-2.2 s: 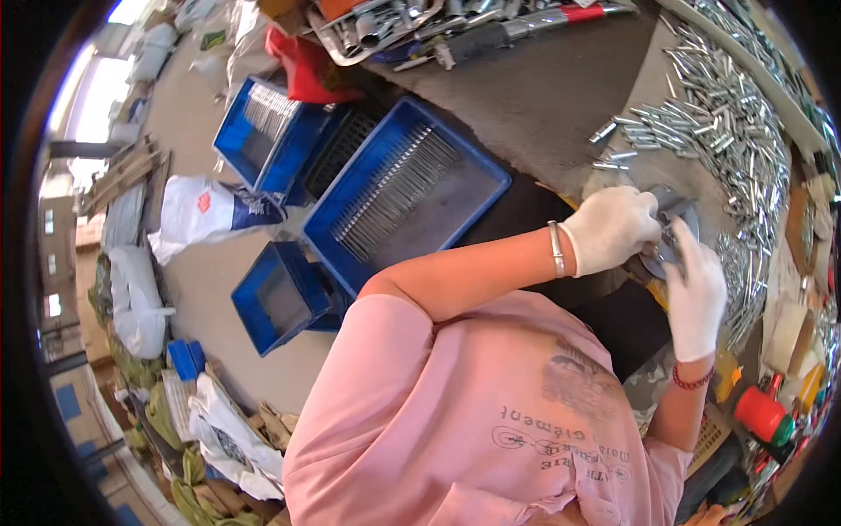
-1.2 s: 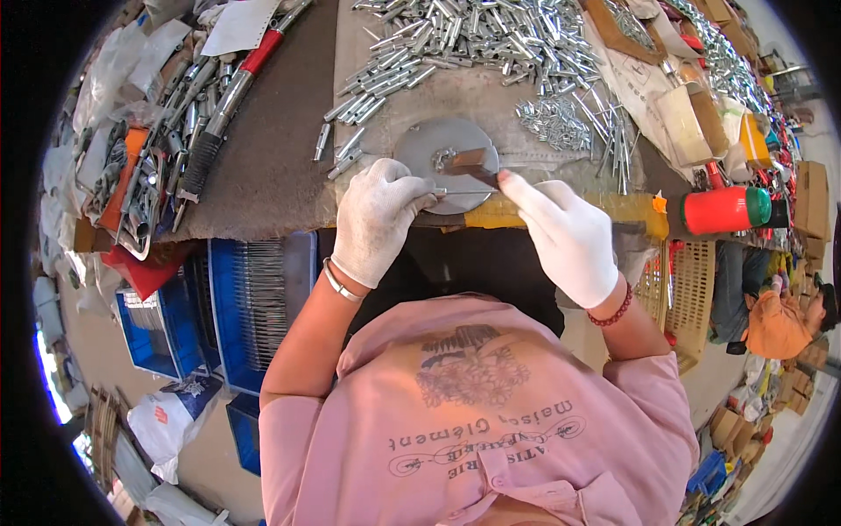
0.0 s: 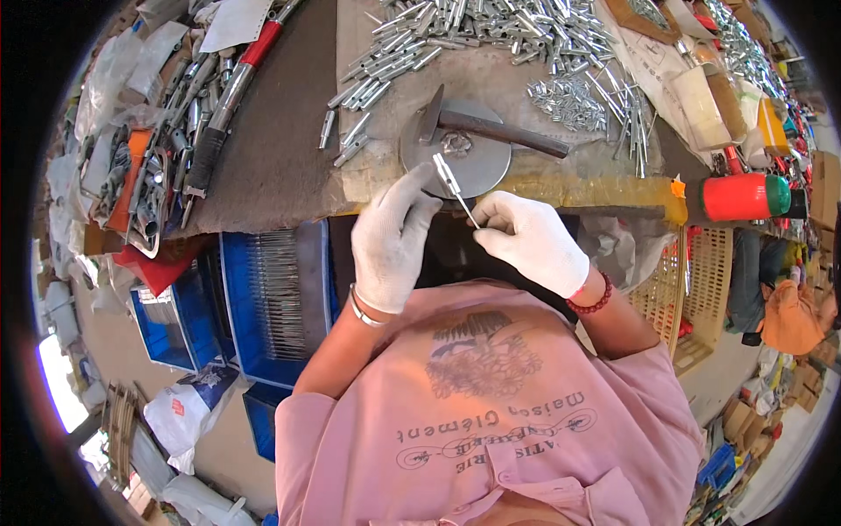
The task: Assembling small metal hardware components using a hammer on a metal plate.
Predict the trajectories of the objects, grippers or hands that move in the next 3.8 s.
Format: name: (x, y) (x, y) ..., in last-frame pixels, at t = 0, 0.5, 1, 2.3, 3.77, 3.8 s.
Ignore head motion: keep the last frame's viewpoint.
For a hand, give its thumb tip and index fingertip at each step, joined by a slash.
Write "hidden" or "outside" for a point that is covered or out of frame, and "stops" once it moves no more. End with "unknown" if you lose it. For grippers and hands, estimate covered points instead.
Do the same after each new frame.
metal sleeve and rod assembly: (453, 185) (414, 192) (275, 305) hidden hidden hidden
silver metal sleeve: (351, 151) (351, 151) (351, 151) (334, 119) (438, 176) (440, 177)
thin metal rod: hidden hidden hidden (636, 150) (466, 178) (467, 179)
left hand: (429, 206)/(423, 171) (418, 204)/(385, 166) (281, 302)/(269, 306) (347, 155)/(342, 146) (429, 185)/(427, 175) (428, 185)/(426, 175)
right hand: (483, 236)/(477, 220) (470, 241)/(458, 204) (514, 164)/(501, 141) (634, 156)/(641, 154) (500, 182)/(497, 182) (498, 182)/(496, 182)

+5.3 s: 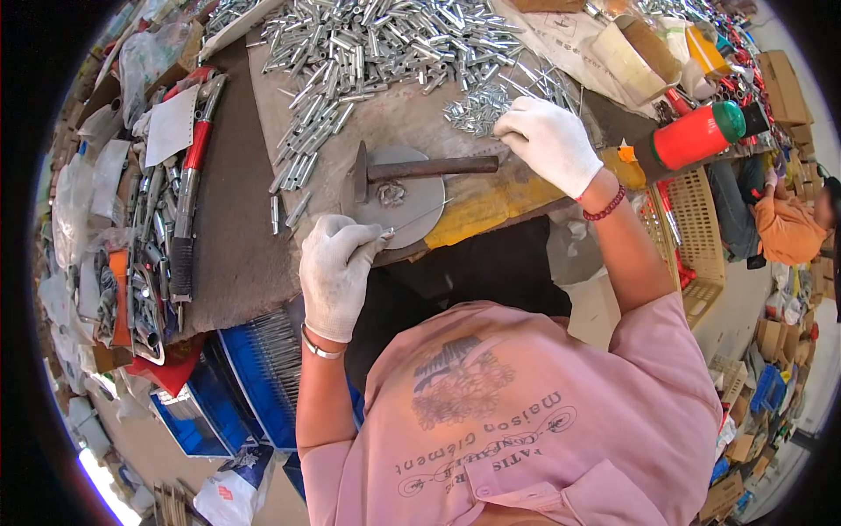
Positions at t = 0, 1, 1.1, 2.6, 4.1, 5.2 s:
silver metal sleeve: (385, 235) (391, 227) (392, 229) (387, 233) (383, 240) (288, 365)
thin metal rod: (422, 216) hidden hidden (420, 219) (413, 244) hidden
left hand: (380, 243)/(376, 237) (385, 237)/(382, 231) (386, 237)/(382, 232) (380, 243)/(375, 238) (374, 244)/(369, 231) (293, 365)/(286, 368)
right hand: (507, 130)/(508, 129) (409, 214)/(405, 210) (407, 219)/(404, 215) (431, 192)/(412, 171) (440, 252)/(442, 240) (442, 209)/(418, 181)

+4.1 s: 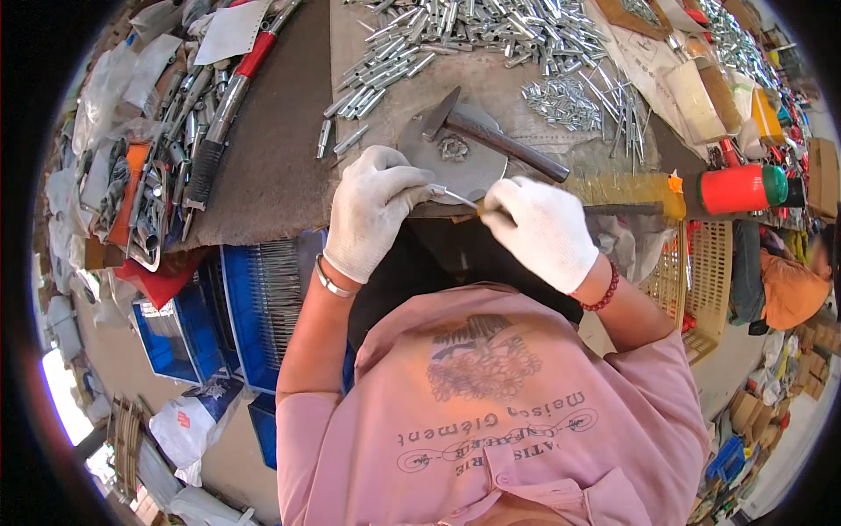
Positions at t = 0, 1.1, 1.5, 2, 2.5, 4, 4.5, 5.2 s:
silver metal sleeve: (436, 189) (285, 298) (279, 305) hidden hidden hidden hidden hidden
silver metal sleeve: (351, 139) (351, 139) (351, 139) (351, 139) (359, 112) (440, 180) stops
thin metal rod: hidden hidden hidden hidden (620, 130) (452, 182) (473, 179) (476, 174)
left hand: (426, 190)/(426, 176) (291, 299)/(282, 301) (280, 311)/(269, 316) (286, 181)/(281, 171) (368, 140)/(365, 107) (426, 190)/(430, 179) stops
right hand: (488, 217)/(494, 206) (504, 176)/(485, 143) (508, 175)/(487, 145) (475, 212)/(463, 203) (621, 154)/(617, 147) (473, 179)/(469, 181) (581, 135)/(580, 130) (575, 132)/(573, 129)

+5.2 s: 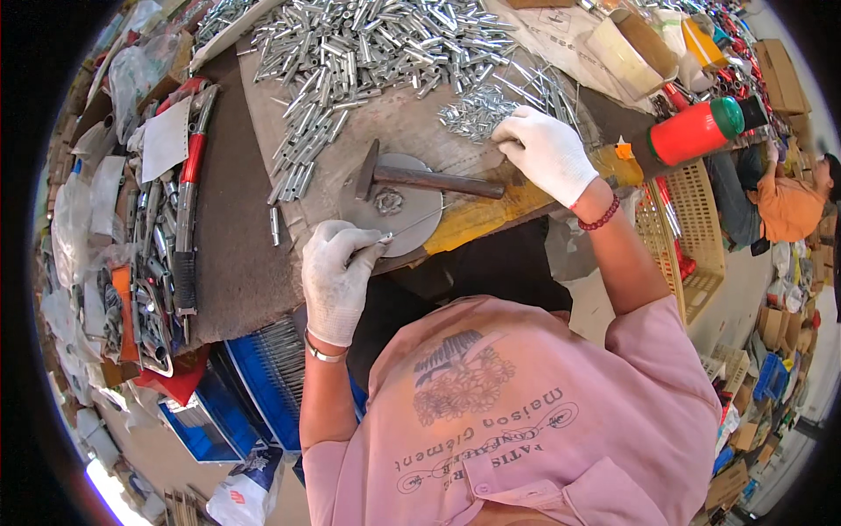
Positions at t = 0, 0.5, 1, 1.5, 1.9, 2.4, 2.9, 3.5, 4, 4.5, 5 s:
hammer with dark handle: (413, 178) (413, 178) (413, 178) (413, 178) (409, 178) (414, 219) (401, 199) (404, 177) stops
silver metal sleeve: (385, 238) (402, 237) (394, 243) (388, 232) (390, 241) (389, 243) (386, 244) (393, 237) (335, 269) (303, 387) hidden
thin metal rod: (419, 221) (440, 220) (435, 222) (429, 224) (424, 226) (421, 231) (421, 231) (424, 266) (386, 306) hidden hidden
left hand: (380, 249)/(374, 243) (398, 241)/(395, 237) (393, 248)/(390, 242) (382, 247)/(376, 240) (385, 252)/(379, 245) (383, 255)/(374, 248) (380, 253)/(375, 245) (386, 271)/(364, 241) (357, 289)/(326, 263) (309, 382)/(302, 385) (270, 385)/(266, 390)
right hand: (505, 140)/(503, 138) (473, 170)/(469, 167) (414, 233)/(409, 232) (403, 229)/(399, 226) (452, 193)/(432, 170) (471, 242)/(434, 208) (452, 216)/(422, 188) (441, 287)/(434, 273) (434, 270)/(411, 241) (449, 209)/(429, 193) (447, 227)/(425, 212)

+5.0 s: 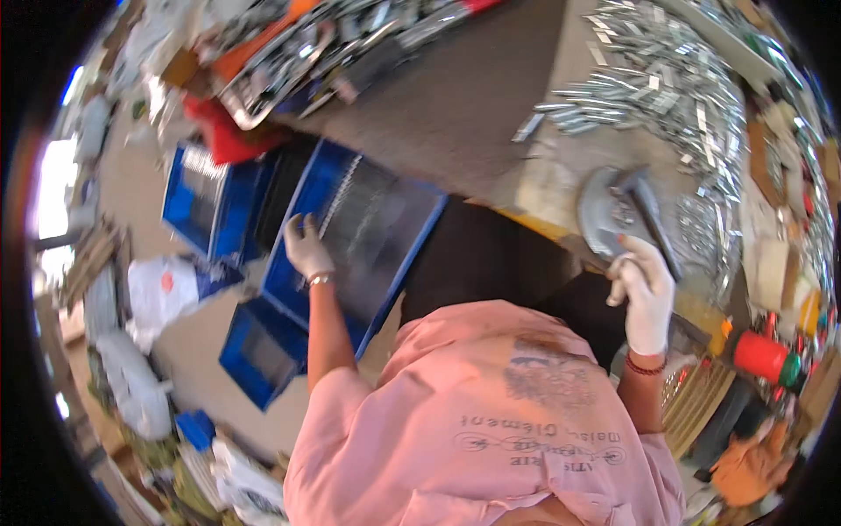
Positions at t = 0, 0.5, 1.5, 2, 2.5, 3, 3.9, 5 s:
silver metal sleeve: (528, 126) (515, 116) (601, 232) (600, 224) (600, 234) (606, 236) (600, 234) (596, 231)
left hand: (304, 222)/(296, 222) (506, 119)/(498, 109) (591, 234)/(592, 227) (580, 226)/(584, 218) (577, 231)/(584, 223) stops
right hand: (623, 264)/(617, 238) (631, 286)/(635, 279) (699, 250)/(704, 241) (631, 252)/(631, 252) (625, 249)/(624, 249) (617, 247)/(617, 243) (645, 243)/(645, 236) (657, 264)/(668, 231)

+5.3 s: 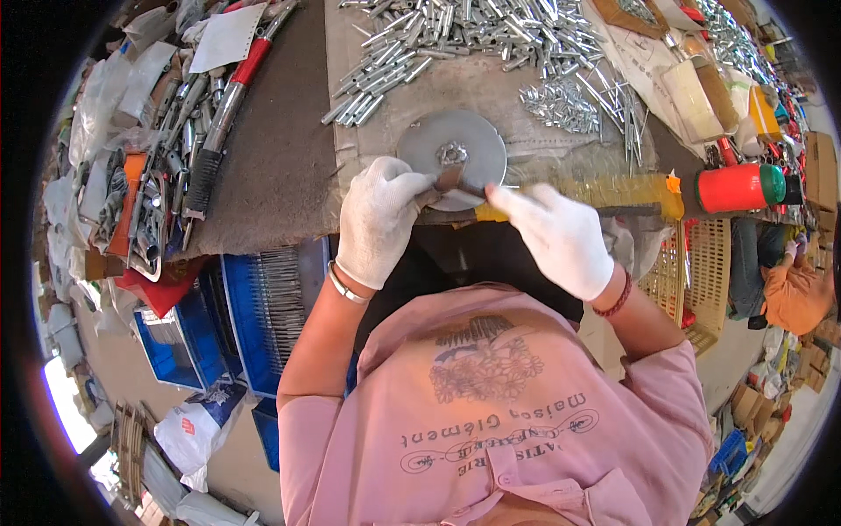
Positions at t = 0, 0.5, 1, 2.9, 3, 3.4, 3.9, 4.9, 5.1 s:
hammer with dark handle: (463, 184) (477, 146) stops
thin metal rod: (476, 194) (464, 211) (450, 237) hidden hidden hidden hidden hidden hidden
silver metal sleeve: hidden hidden hidden hidden hidden (365, 120) (426, 184) (435, 195) (436, 197)
thin metal rod: hidden hidden hidden hidden hidden hidden (627, 152) (462, 195) (460, 195)
left hand: (429, 198)/(429, 185) (426, 205)/(426, 187) (426, 225)/(402, 185) (386, 105)/(382, 100) (378, 106)/(374, 102) (372, 126)/(373, 107) (407, 189)/(415, 177) (424, 203)/(425, 192) (425, 205)/(425, 193)
right hand: (523, 220)/(494, 191) (488, 224)/(493, 220) (460, 264)/(451, 255) (513, 216)/(500, 207) (526, 211)/(514, 201) (621, 149)/(631, 151) (627, 163)/(632, 165) (492, 192)/(491, 193) (487, 191)/(487, 191)

